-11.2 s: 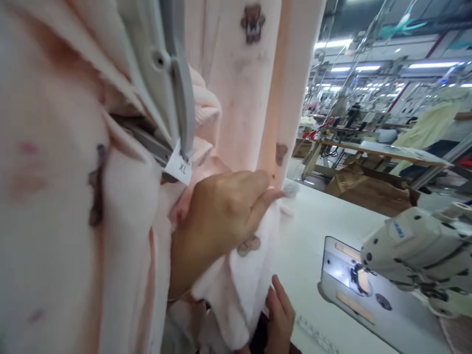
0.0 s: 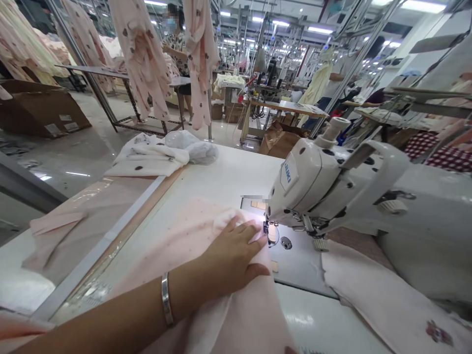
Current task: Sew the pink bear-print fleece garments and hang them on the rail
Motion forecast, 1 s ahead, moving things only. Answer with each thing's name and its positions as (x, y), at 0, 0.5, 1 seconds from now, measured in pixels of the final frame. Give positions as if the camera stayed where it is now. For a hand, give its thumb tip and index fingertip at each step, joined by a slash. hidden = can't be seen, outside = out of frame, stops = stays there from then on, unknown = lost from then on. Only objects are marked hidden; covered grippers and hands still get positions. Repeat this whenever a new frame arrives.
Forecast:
pink bear-print fleece garment: (199, 275) (190, 286) (205, 265)
left hand: (268, 271)/(267, 241) (275, 307)/(267, 266) (262, 276)/(263, 241)

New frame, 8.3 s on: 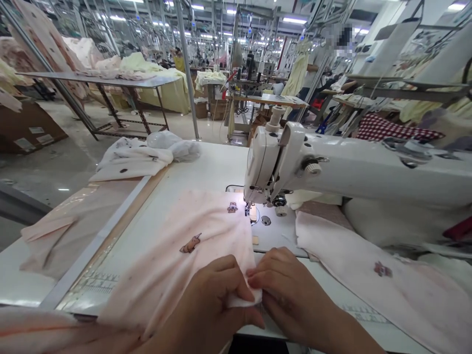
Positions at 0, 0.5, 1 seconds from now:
pink bear-print fleece garment: (188, 261) (183, 256) (195, 228)
left hand: (255, 317)/(247, 310) (253, 289)/(250, 293) (252, 264)/(248, 248)
right hand: (265, 289)/(252, 292) (268, 298)/(262, 305) (261, 251)/(251, 255)

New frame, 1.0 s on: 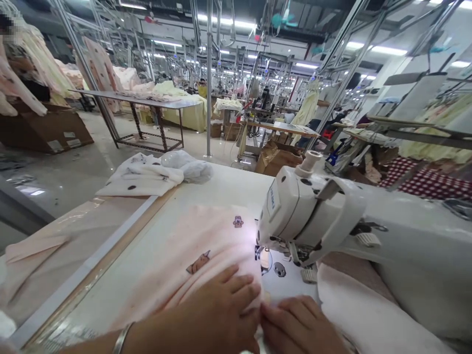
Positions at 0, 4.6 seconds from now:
pink bear-print fleece garment: (195, 270) (169, 324)
left hand: (265, 343)/(259, 312) (240, 254)/(238, 231)
right hand: (277, 324)/(262, 323) outside

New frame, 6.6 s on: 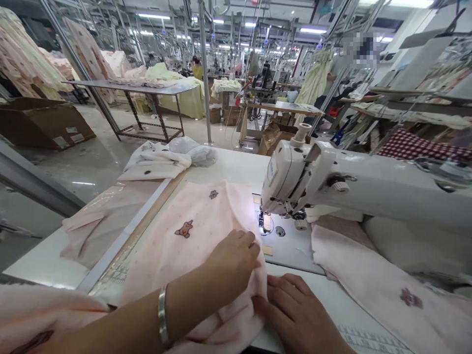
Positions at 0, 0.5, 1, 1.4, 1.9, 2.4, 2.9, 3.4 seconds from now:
pink bear-print fleece garment: (195, 256) (202, 237) (207, 230) (208, 228) (206, 236) (179, 240) (175, 242) (183, 239)
left hand: (254, 257)/(257, 251) (258, 241)/(262, 227) (256, 238)/(257, 243) (256, 213)/(254, 217) (240, 244)/(249, 225) (180, 251)/(195, 224) (229, 243)/(228, 242) (248, 235)/(248, 237)
right hand: (271, 309)/(255, 300) (268, 267)/(255, 264) (268, 269)/(258, 266) (266, 236)/(259, 231) (155, 289)/(142, 256) (226, 287)/(222, 267) (268, 254)/(256, 253) (274, 245)/(266, 246)

